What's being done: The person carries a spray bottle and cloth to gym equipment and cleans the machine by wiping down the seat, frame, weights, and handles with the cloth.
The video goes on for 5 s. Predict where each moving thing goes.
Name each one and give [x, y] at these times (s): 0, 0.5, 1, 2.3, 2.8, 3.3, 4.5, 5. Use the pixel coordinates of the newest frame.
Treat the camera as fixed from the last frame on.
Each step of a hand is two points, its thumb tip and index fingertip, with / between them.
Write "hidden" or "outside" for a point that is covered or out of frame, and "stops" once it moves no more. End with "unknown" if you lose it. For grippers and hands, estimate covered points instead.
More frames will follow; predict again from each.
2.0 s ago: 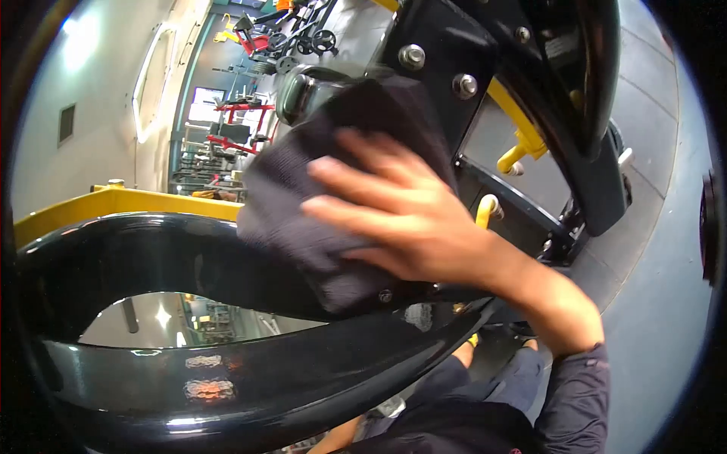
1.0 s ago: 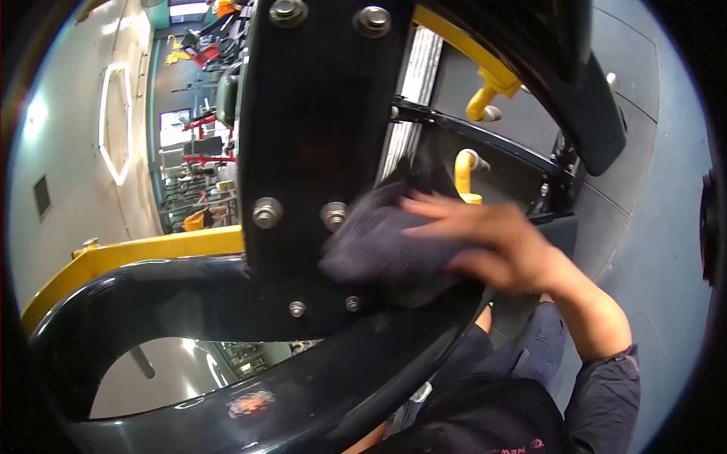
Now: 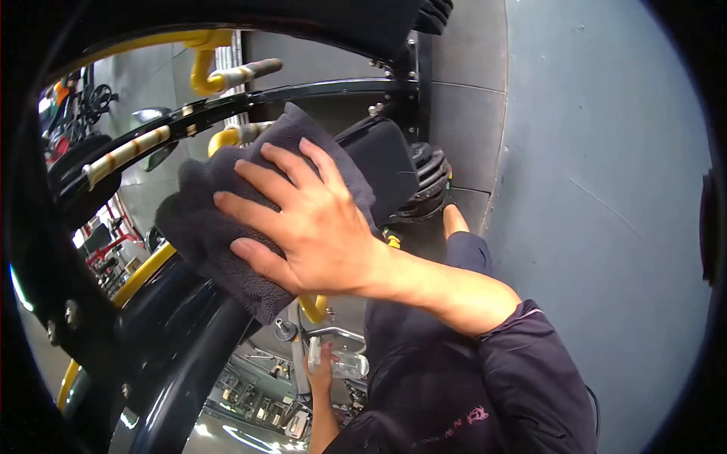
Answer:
dark gray cloth: [259, 210] [403, 157] [401, 150] [380, 141] [389, 144] [394, 146] [448, 176] [400, 161]
clear spray bottle with white nozzle: [335, 361] [347, 353] [362, 342] [400, 312] [380, 336] [387, 335] [376, 344] [390, 334]
left hand: [326, 346]/[330, 345] [343, 336]/[344, 338] [368, 332]/[364, 330] [413, 296]/[407, 290] [389, 324]/[385, 316] [396, 323]/[393, 316] [382, 333]/[381, 327] [398, 323]/[397, 317]
right hand: [246, 245]/[241, 193] [398, 175]/[410, 132] [405, 161]/[413, 137] [373, 164]/[410, 120] [385, 158]/[402, 125] [396, 147]/[398, 133] [446, 210]/[448, 177] [401, 188]/[421, 146]

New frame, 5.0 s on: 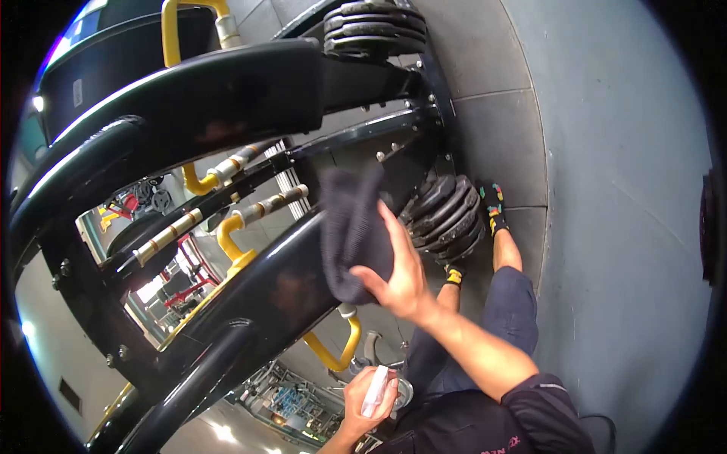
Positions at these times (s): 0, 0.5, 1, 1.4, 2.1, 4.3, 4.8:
dark gray cloth: [354, 233] [200, 83] [327, 37] [232, 97] hidden hidden hidden
clear spray bottle with white nozzle: [384, 392] [365, 397] [359, 388] [350, 397] [353, 394] hidden hidden
left hand: [394, 382]/[393, 376] [377, 385]/[375, 377] [370, 378]/[366, 374] [362, 389]/[355, 385] [369, 393]/[358, 387] unknown
right hand: [358, 261]/[381, 208] [197, 141]/[180, 87] [310, 28]/[300, 22] [228, 156]/[213, 86] unknown

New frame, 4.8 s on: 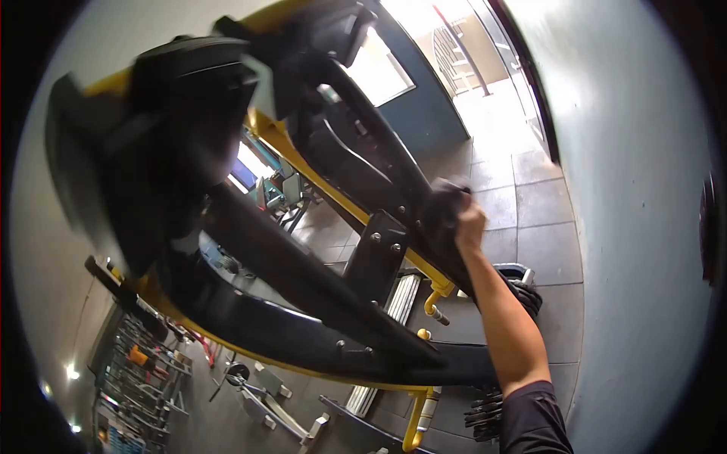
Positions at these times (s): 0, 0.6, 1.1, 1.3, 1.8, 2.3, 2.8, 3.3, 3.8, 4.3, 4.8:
dark gray cloth: hidden [251, 272] [334, 336] [358, 352] [330, 307] [268, 340] [335, 338] [439, 374] [414, 391] [408, 425] [408, 428]

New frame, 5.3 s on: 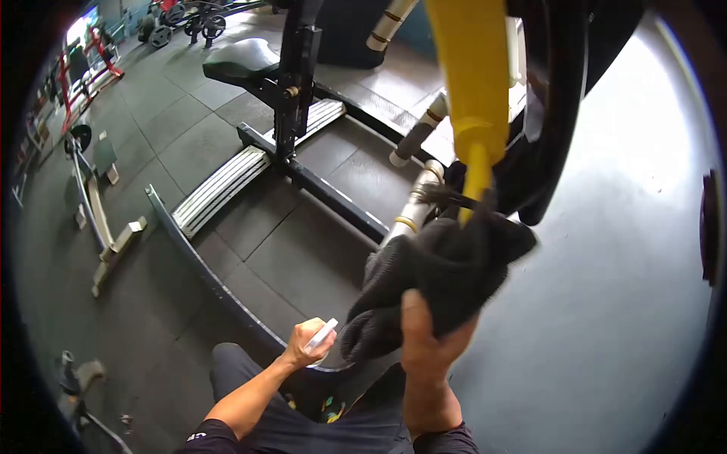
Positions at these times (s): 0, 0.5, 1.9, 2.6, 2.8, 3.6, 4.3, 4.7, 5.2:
dark gray cloth: [437, 278] [383, 324] [381, 314] [418, 192] [414, 191] [379, 279] [417, 224] [374, 307] [382, 271]
clear spray bottle with white nozzle: [320, 339] [321, 317] [322, 317] [321, 319] [317, 321] [314, 316] [314, 318] [315, 319] [322, 314]
left hand: [333, 337]/[328, 336] [329, 313]/[327, 313] [328, 316]/[324, 316] [329, 317]/[326, 317] [325, 319]/[320, 320] [322, 314]/[316, 316] [320, 318]/[315, 318] [323, 318]/[317, 319] [330, 313]/[324, 314]
right hand: [395, 290]/[434, 250] [380, 333]/[411, 333] [413, 296]/[437, 279] [396, 161]/[400, 152] [398, 167]/[399, 157] [386, 229]/[390, 211] [396, 180]/[396, 167] [399, 254]/[386, 231] [406, 224]/[412, 191]

